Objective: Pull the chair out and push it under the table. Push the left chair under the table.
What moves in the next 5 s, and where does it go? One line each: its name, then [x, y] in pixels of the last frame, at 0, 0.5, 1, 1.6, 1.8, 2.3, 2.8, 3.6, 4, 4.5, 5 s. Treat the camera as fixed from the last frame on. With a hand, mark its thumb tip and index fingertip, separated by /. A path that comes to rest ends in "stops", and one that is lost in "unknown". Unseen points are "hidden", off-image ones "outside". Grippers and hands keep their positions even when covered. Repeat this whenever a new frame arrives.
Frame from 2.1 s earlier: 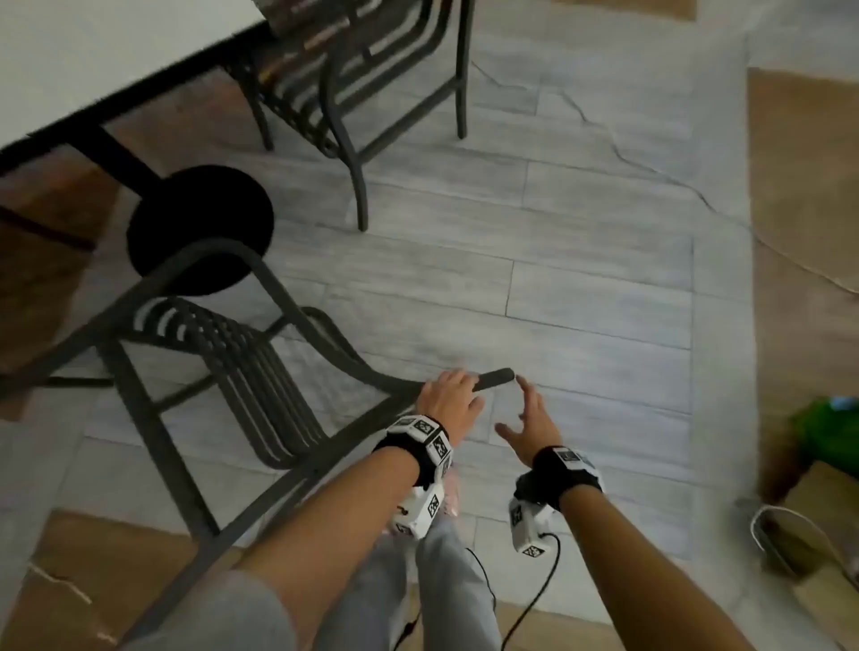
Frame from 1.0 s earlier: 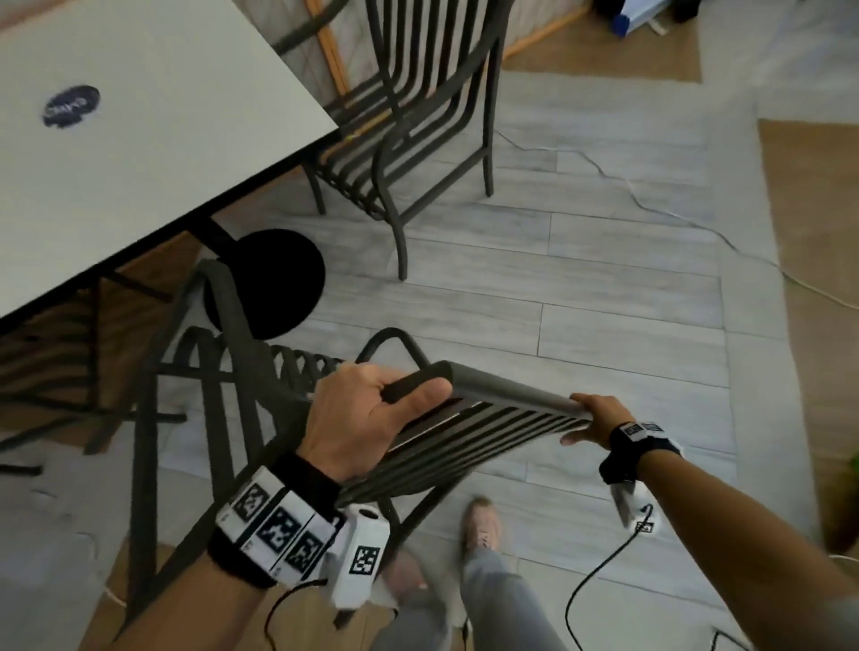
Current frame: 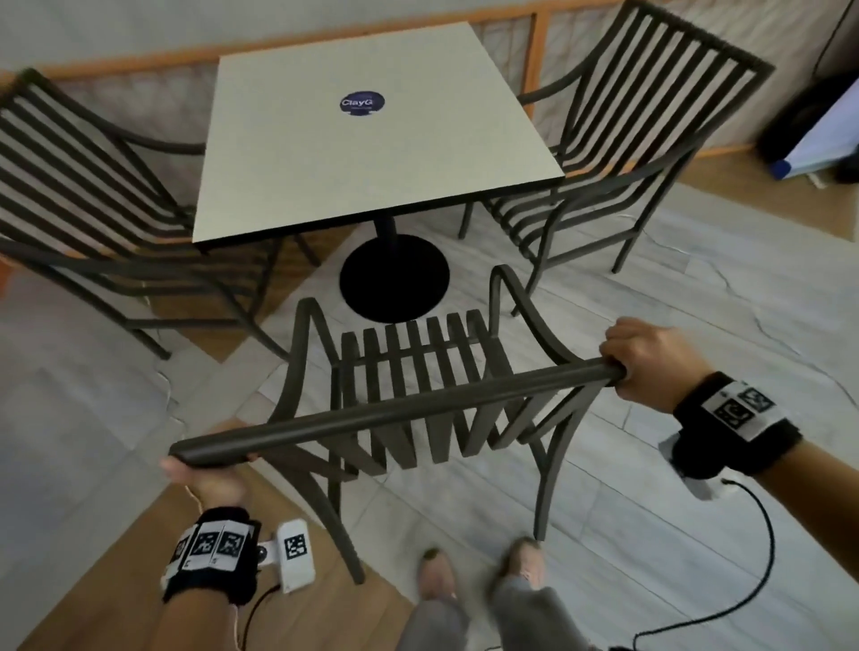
dark slatted metal armchair: [419, 409] [407, 412] [410, 409] [397, 361] [393, 332] [393, 301] [404, 320] stops
dark slatted metal armchair: [134, 235] [134, 235] [134, 235] [134, 235] [134, 235] [134, 235] [134, 235] [137, 238] [154, 239] [165, 245] [166, 235]
left hand: [168, 449]/[234, 415] [170, 481]/[245, 462] [232, 483]/[269, 493] [247, 417]/[265, 420] [248, 375]/[267, 377] [259, 315]/[276, 314] [165, 308]/[175, 299] [96, 270]/[103, 254] [78, 265]/[95, 252] [98, 273]/[109, 262] [101, 258]/[105, 247]
right hand: [615, 365]/[622, 377] [623, 420]/[612, 415] [583, 442]/[575, 438] [534, 368]/[516, 363] [519, 326]/[501, 323] [494, 278]/[484, 274] [229, 247]/[230, 248] [140, 276]/[127, 257] [185, 258]/[186, 248] [204, 257]/[214, 253] [174, 240]/[174, 231]

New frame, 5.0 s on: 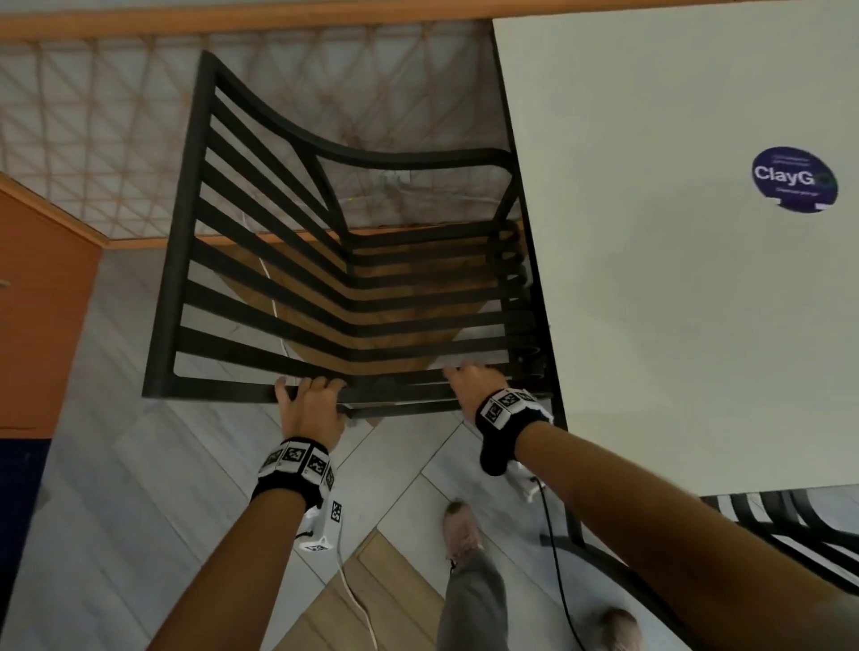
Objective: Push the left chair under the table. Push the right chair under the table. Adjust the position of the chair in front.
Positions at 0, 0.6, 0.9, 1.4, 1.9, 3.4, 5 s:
dark slatted metal armchair: [778, 544] [778, 544] [778, 544] [778, 544] [778, 544] [778, 544] [789, 520]
dark slatted metal armchair: [342, 282] [395, 322] stops
left hand: [344, 416]/[344, 391] [663, 405]/[665, 409] outside outside outside outside outside
right hand: [464, 408]/[451, 378] [791, 446]/[776, 430] outside outside outside outside outside

